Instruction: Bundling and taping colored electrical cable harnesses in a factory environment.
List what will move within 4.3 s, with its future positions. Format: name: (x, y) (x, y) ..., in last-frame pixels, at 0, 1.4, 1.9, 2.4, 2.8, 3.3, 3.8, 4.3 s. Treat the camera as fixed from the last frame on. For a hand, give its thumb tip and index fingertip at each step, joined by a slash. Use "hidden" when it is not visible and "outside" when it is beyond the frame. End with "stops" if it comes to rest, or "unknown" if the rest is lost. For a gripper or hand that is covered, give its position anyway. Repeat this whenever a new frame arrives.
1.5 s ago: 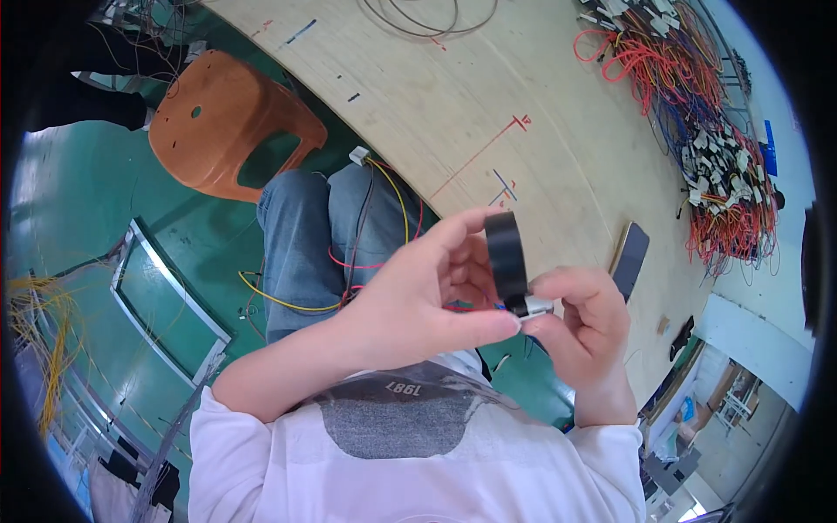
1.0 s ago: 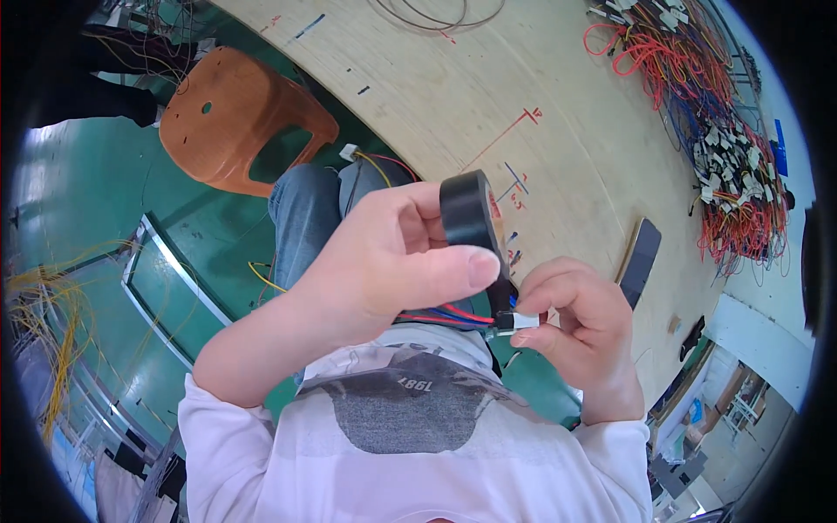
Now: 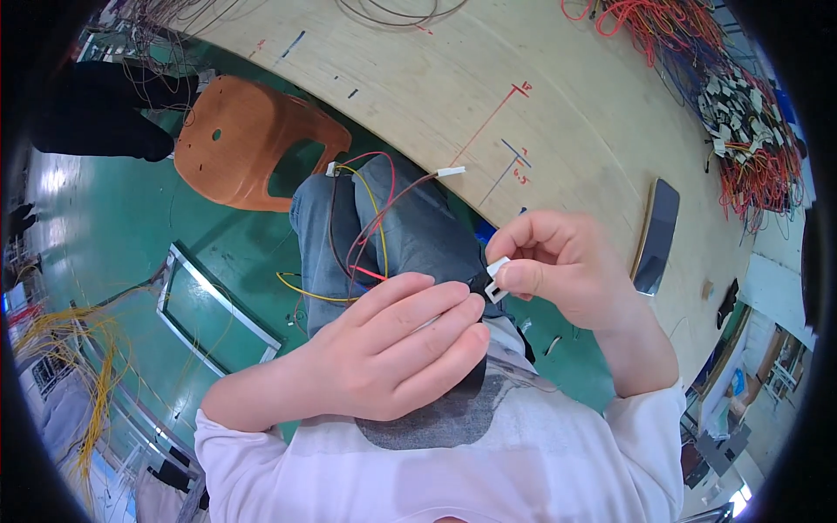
black electrical tape roll: (468, 379) (500, 331) (514, 355) (467, 257) (458, 232) (464, 206) (417, 231) (405, 355)
multicolored wire harness with white connectors: (366, 268) (361, 270) (371, 281) (355, 279) (355, 267) (358, 264) (352, 257) (342, 259)
left hand: (459, 353)/(474, 334) (481, 319)/(503, 307) (500, 345)/(512, 318) (495, 253)/(470, 216) (479, 237)/(462, 217) (494, 253)/(461, 169) (434, 238)/(460, 237) (407, 405)/(428, 285)
right hand: (503, 275)/(498, 262) (493, 223)/(486, 220) (491, 237)/(486, 235) (478, 193)/(479, 183) (483, 179)/(484, 167) (504, 233)/(510, 215) (488, 309)/(495, 282) (481, 292)/(474, 273)

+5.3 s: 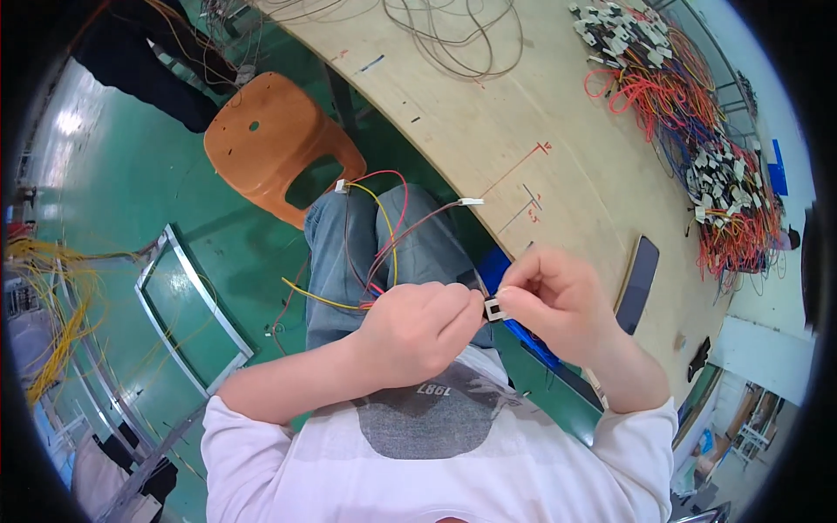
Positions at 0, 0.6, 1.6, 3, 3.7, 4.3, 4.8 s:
black electrical tape roll: hidden (485, 267) (462, 305) hidden (414, 321) (458, 240) (401, 223)
multicolored wire harness with white connectors: (379, 277) (382, 294) (380, 240) (387, 254) (383, 238) (343, 299) (320, 279)
left hand: (475, 319)/(472, 299) (511, 301)/(507, 256) (451, 289)/(440, 288) (475, 292)/(468, 280) (387, 330)/(435, 279) (469, 269)/(441, 227) (424, 232)/(434, 205)
right hand: (504, 298)/(510, 297) (519, 305)/(527, 289) unknown

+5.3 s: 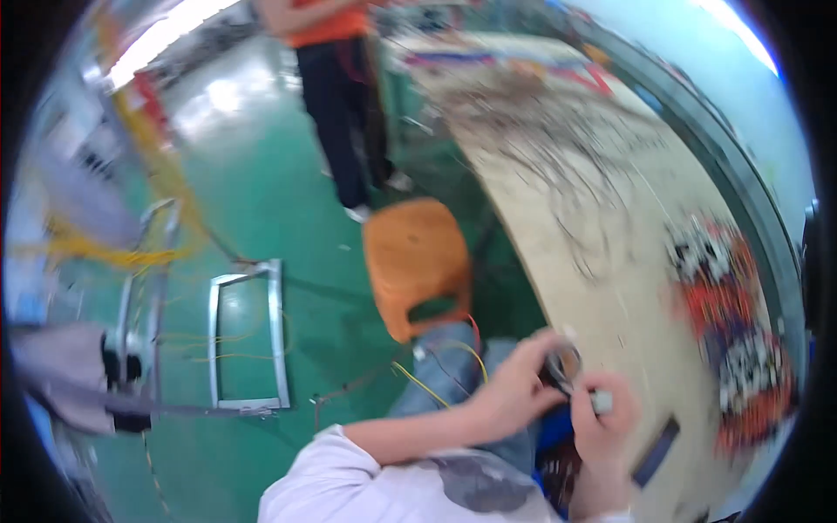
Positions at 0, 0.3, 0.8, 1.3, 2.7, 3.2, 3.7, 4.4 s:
black electrical tape roll: (561, 363) (554, 376) (571, 431) (549, 378) (548, 412) (540, 374) (533, 346) (542, 366)
multicolored wire harness with white connectors: (464, 386) (499, 362) (517, 370) (528, 403) (528, 372) (488, 364) (497, 373) (503, 389)
left hand: (561, 393)/(562, 342) (562, 407)/(569, 360) (562, 422)/(561, 414) (553, 413)/(553, 354) (530, 397)/(546, 383) (546, 372)/(541, 358) (544, 369)/(545, 341) (554, 390)/(552, 348)
right hand: (578, 394)/(585, 385) (592, 383)/(600, 373) (608, 393)/(627, 369) (564, 408)/(568, 399) (604, 379)/(601, 380) (554, 365)/(553, 364) (559, 368)/(555, 360) (563, 391)/(562, 390)

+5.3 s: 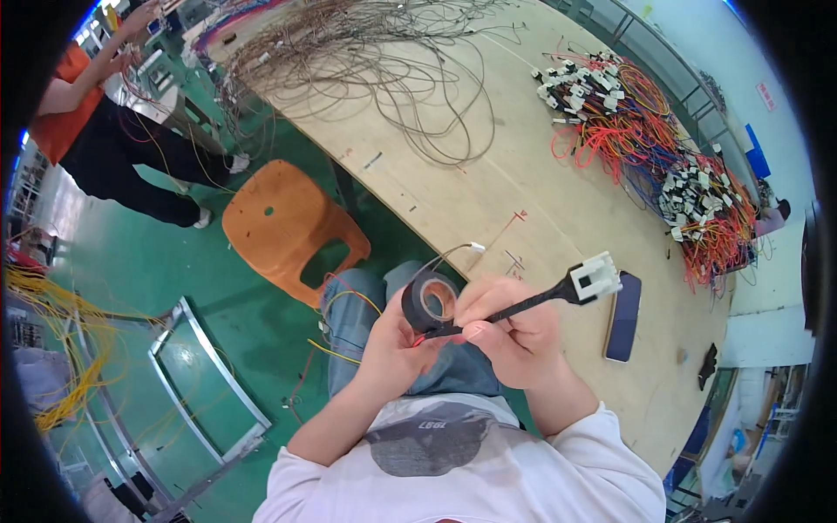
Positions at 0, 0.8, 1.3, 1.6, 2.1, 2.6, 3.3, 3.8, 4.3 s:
black electrical tape roll: (432, 302) (432, 300) (411, 334) (415, 384) (467, 329) (433, 317) (425, 299) (462, 368) (415, 357)
multicolored wire harness with white connectors: (418, 337) (402, 336) (431, 355) (429, 347) (426, 365) (430, 352) (407, 339) (438, 353) (390, 337)
left hand: (455, 341)/(437, 297) (446, 327)/(408, 287) (425, 372)/(424, 304) (444, 418)/(416, 350) (460, 359)/(435, 283) (436, 351)/(430, 295) (454, 320)/(410, 275) (430, 402)/(433, 353) (391, 352)/(390, 341)
right hand: (466, 329)/(468, 328) (474, 308)/(473, 308) (495, 294)/(492, 307) (501, 254)/(491, 267) (512, 312)/(505, 315) (516, 285)/(498, 293) (509, 294)/(507, 300) (532, 257)/(522, 266) (407, 369)/(399, 339)

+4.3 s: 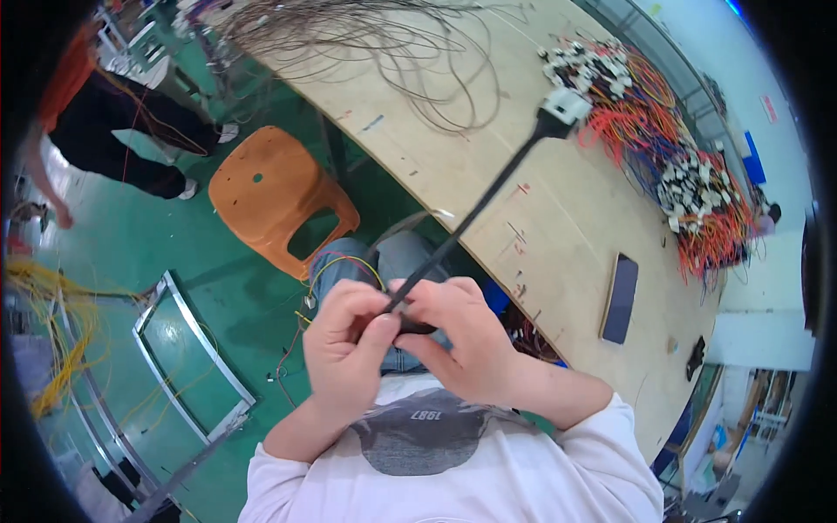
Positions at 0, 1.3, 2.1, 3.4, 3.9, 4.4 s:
black electrical tape roll: (416, 327) (576, 226) stops
multicolored wire harness with white connectors: (392, 303) (345, 338) (310, 319) (287, 305) (224, 297) (198, 323)
left hand: (393, 320)/(393, 308) (298, 356)/(303, 352) (287, 286)/(302, 267) (247, 276)/(280, 283) (268, 318)/(281, 306) (158, 263)/(149, 231)
right hand: (409, 340)/(403, 305) (384, 263)/(392, 235) (340, 348)/(339, 332) (259, 263)/(252, 249) (145, 78)/(150, 118) (101, 255)/(111, 256)

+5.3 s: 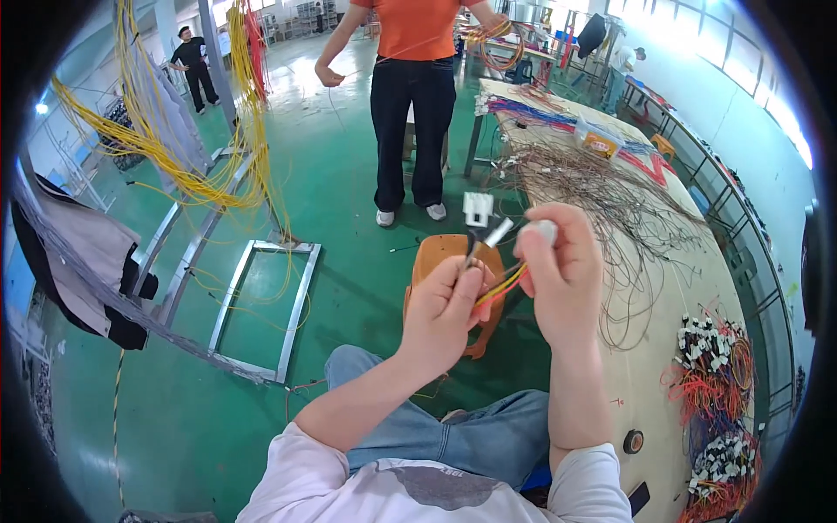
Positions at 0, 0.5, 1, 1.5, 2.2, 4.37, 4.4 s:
multicolored wire harness with white connectors: (484, 298) (501, 283) (449, 261) (416, 307) (528, 260) (383, 374) (380, 365)
left hand: (476, 270)/(487, 279) (508, 295)/(514, 278) (457, 76)/(443, 135) (231, 171)/(236, 192) (396, 361)/(399, 402) (395, 404)/(401, 393) (399, 409)/(407, 396)
right hand: (527, 233)/(531, 217) (512, 217)/(524, 193) (414, 261)/(408, 296) (500, 353)/(511, 379) (586, 237)/(626, 279) (408, 377)/(425, 372) (403, 381)/(422, 376)

